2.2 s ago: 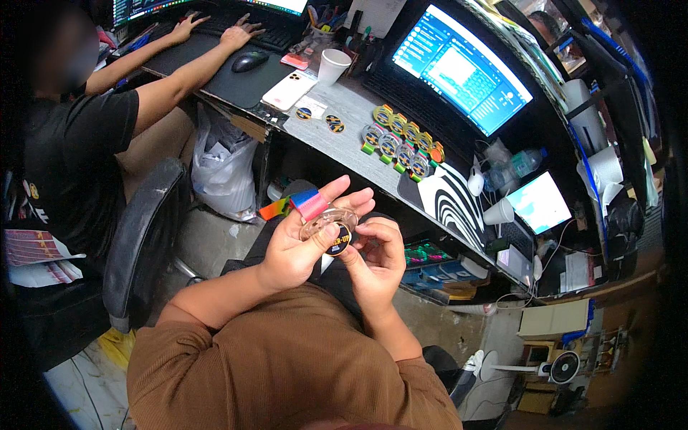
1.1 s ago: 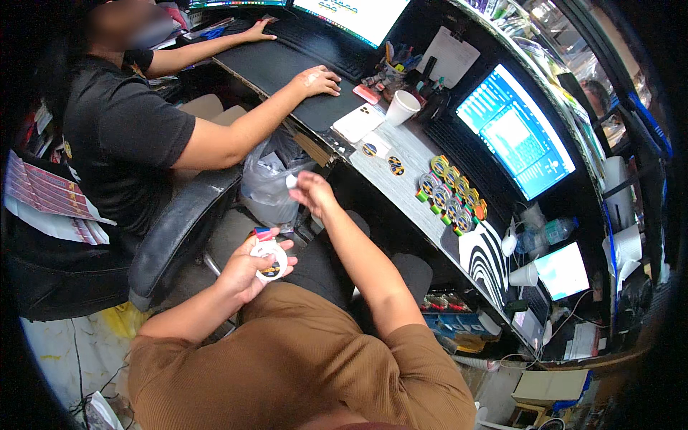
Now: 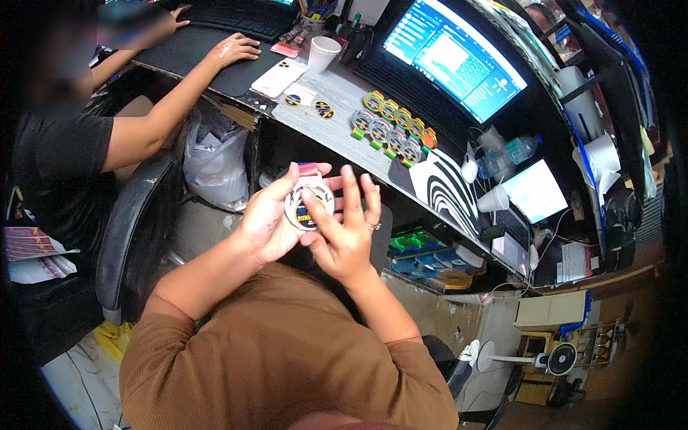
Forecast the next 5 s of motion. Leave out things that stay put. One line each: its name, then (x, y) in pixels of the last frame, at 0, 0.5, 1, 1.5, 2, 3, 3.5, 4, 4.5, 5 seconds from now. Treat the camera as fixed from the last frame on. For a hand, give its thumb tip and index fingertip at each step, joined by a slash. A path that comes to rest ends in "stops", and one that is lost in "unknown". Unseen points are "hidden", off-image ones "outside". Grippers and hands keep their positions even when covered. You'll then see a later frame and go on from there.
medal with rainbow ribbon: (310, 204) (320, 201) (329, 200) (340, 208) (349, 219) (367, 212) (372, 211) (377, 220) (379, 220) (374, 226)
round black and yellow sticker: (307, 215) (322, 207) (332, 208) (339, 217) (353, 222) (376, 210) (378, 209) (383, 217) (381, 215) (375, 221)
left hand: (288, 160)/(327, 166) (301, 157)/(339, 163) (305, 157)/(343, 160) (317, 180)/(349, 174) (340, 213)/(345, 195) (351, 214)/(351, 212) (354, 212)/(354, 210) (366, 217)/(373, 207) (359, 218)/(362, 209) (359, 227)/(360, 221)
right hand: (300, 235)/(305, 199) (305, 246)/(311, 208) (342, 227)/(362, 196) (346, 205)/(349, 191) (356, 222)/(354, 205) (374, 205)/(370, 197) (371, 210)/(378, 194) (373, 217)/(381, 202) (376, 215)/(389, 192) (376, 215)/(378, 207)

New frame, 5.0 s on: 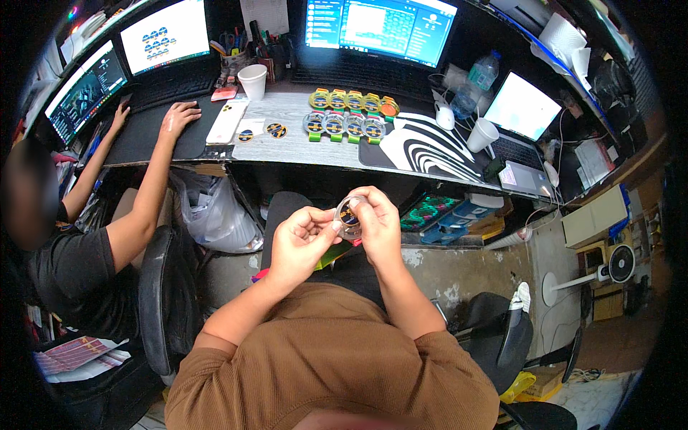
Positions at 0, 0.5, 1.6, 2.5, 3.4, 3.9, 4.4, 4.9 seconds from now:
left hand: (336, 225)/(335, 218) (332, 222)/(331, 217) (337, 231)/(332, 223) (320, 218)/(325, 214) (335, 231)/(332, 224) (333, 230)/(334, 221) (332, 221)/(335, 200) (327, 220)/(337, 206)
right hand: (348, 206)/(347, 198) (353, 204)/(346, 193) (360, 203)/(356, 195) (362, 211)/(354, 191) (357, 204)/(355, 197) (347, 210)/(353, 199) (351, 208)/(357, 192) (345, 230)/(343, 194)

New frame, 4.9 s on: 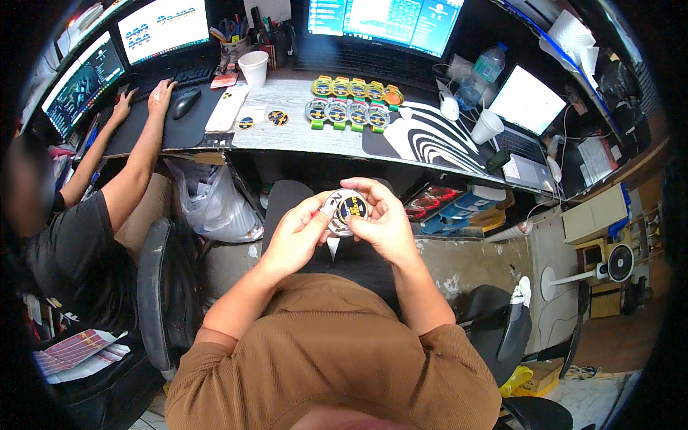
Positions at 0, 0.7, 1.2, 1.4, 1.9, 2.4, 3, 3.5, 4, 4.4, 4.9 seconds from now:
medal with rainbow ribbon: (346, 212) (345, 214) (345, 214) (343, 215) (342, 215) (342, 219) (348, 201) (339, 239) (322, 268) (294, 274) (263, 279)
white paper scrap: hidden hidden hidden hidden (406, 111) (406, 111) (406, 111) (406, 111) (406, 111) (409, 104) (214, 218)
left hand: (331, 211)/(341, 196) (328, 215)/(340, 201) (331, 214)/(342, 199) (331, 213)/(342, 198) (325, 212)/(339, 200) (323, 212)/(338, 202) (318, 208)/(304, 197) (217, 174)/(231, 171) (211, 243)/(216, 249) (277, 292)/(283, 295) (267, 336)/(284, 325)
right hand: (349, 221)/(347, 184) (356, 199)/(343, 189) (353, 200)/(343, 188) (350, 200)/(342, 187) (342, 219)/(341, 186) (359, 227)/(344, 188) (353, 197)/(357, 188) (342, 239)/(347, 235) (390, 165)/(390, 156) (408, 106)/(412, 99) (226, 215)/(224, 211)

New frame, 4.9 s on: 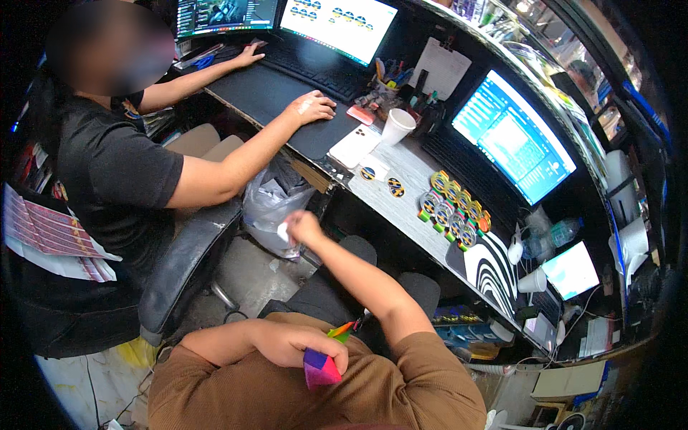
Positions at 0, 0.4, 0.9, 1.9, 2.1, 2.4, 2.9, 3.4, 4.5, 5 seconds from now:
medal with rainbow ribbon: (342, 333) (335, 309) (434, 303) (410, 329) (419, 335) (420, 343) (436, 347) (424, 332) (410, 350) (407, 347)
left hand: (321, 382)/(337, 378) (346, 317)/(355, 317) (420, 275)/(438, 314) (390, 352)/(402, 324) (404, 346)/(398, 341) (414, 349)/(413, 346) (416, 354)/(420, 340) (435, 340)/(411, 360) (459, 344)/(428, 375) (457, 343)/(425, 373)
right hand: (289, 230)/(289, 225) (332, 269)/(313, 260) (483, 264)/(477, 250) (426, 343)/(425, 320) (429, 347)/(428, 332) (439, 353)/(434, 343) (457, 352)/(453, 330) (425, 344)/(445, 340) (416, 330)/(431, 334) (396, 334)/(409, 325)

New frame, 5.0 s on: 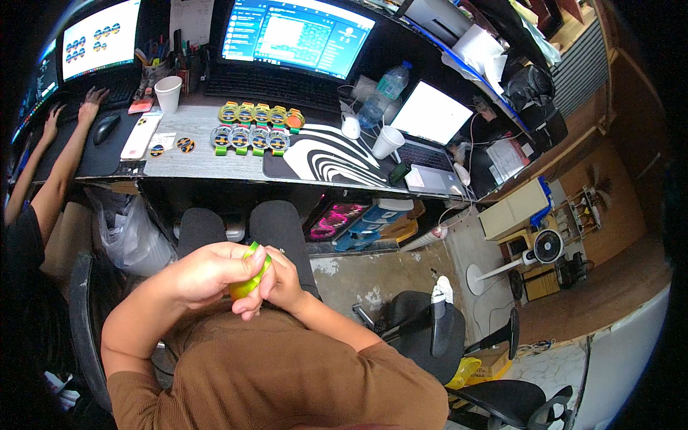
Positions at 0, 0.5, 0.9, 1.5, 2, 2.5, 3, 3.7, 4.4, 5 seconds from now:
medal with rainbow ribbon: (247, 279) (250, 259) (264, 247) (271, 235) (226, 283) (254, 265) (213, 291) (231, 289) (244, 256) (245, 262)
left hand: (263, 246)/(260, 297) (253, 246)/(257, 296) (252, 246)/(275, 271) (264, 236)/(277, 255) (262, 218)/(267, 243) (263, 195)/(258, 216) (264, 224)/(251, 238) (269, 217)/(272, 235) (271, 192)/(278, 177) (270, 178)/(273, 152)
right hand: (252, 272)/(252, 257) (299, 219)/(299, 211) (358, 175)/(355, 166) (354, 159)/(354, 149) (355, 165)/(355, 162) (338, 176)/(340, 179) (342, 164)/(337, 155) (344, 159)/(339, 150) (281, 224)/(270, 216) (256, 256)/(257, 239)

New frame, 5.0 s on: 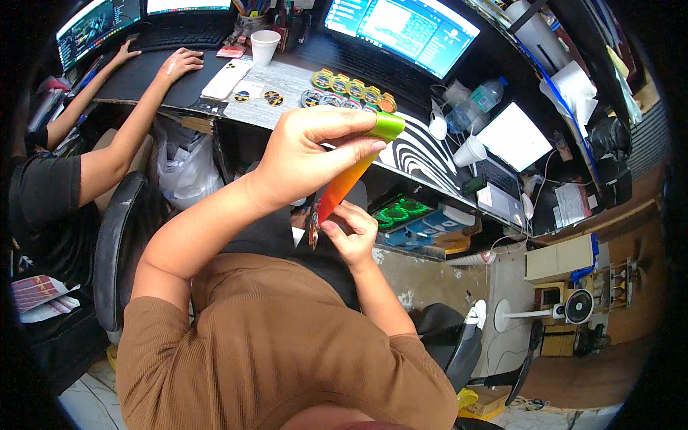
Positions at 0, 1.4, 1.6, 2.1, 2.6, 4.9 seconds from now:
medal with rainbow ribbon: (314, 226) (308, 226) (309, 237) (324, 226) (336, 240) (362, 204)
left hand: (373, 149)/(383, 125) (370, 166)/(382, 132) (373, 166)/(390, 128) (358, 186)/(382, 148) (351, 231)/(379, 163) (351, 223)/(368, 179)
right hand: (322, 223)/(328, 207) (341, 212)/(338, 207) (334, 219)/(334, 209) (331, 224)/(332, 217) (338, 238)/(342, 235) (375, 202)/(392, 184)

